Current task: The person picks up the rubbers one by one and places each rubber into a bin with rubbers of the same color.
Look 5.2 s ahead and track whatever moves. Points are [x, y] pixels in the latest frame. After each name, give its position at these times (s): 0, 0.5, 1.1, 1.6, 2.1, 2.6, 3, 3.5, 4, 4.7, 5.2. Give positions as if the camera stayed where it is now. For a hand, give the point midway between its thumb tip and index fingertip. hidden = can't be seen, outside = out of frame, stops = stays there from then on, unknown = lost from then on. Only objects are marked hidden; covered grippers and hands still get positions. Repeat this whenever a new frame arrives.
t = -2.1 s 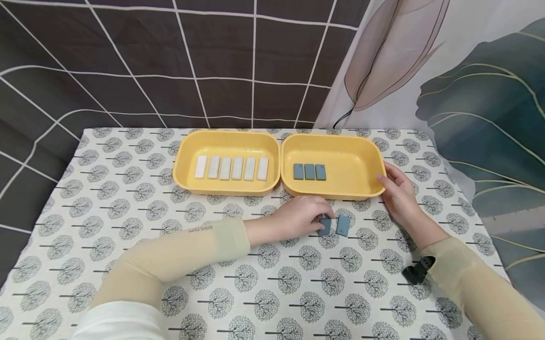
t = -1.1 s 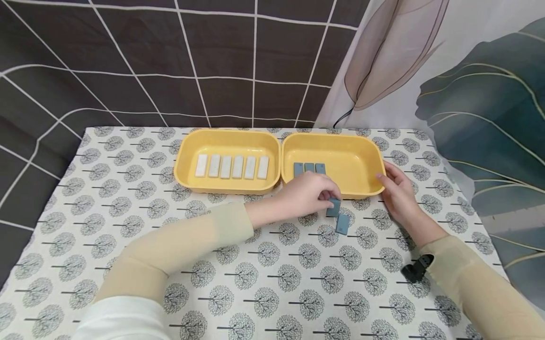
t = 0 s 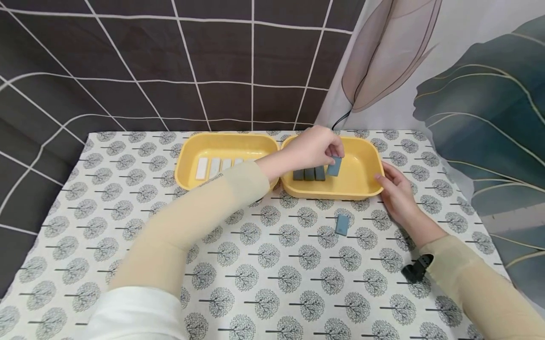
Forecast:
left hand: [343, 160] [346, 163] [342, 165] [339, 164] [338, 163] [337, 164] [337, 164] [336, 164] [338, 164] [344, 157] [354, 166]

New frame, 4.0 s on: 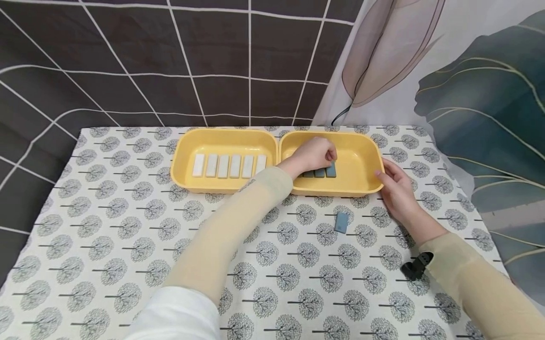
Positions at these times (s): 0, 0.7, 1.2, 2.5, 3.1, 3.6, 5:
left hand: [337, 160] [344, 153] [354, 163] [358, 211] [356, 219] [353, 221] [352, 225]

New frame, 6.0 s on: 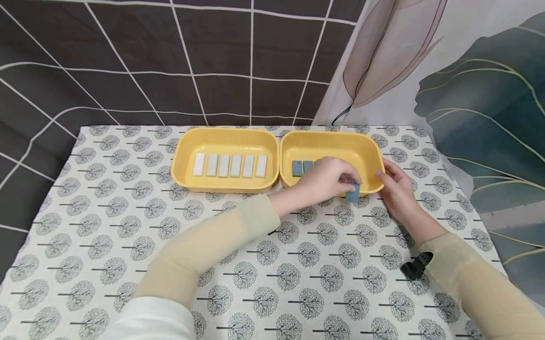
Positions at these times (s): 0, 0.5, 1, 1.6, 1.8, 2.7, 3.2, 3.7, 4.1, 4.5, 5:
blue rectangular rubber: [353, 192] [352, 171] [350, 168] [347, 170] stops
left hand: [364, 187] [361, 163] [358, 160] [354, 163] [354, 163] [350, 161] stops

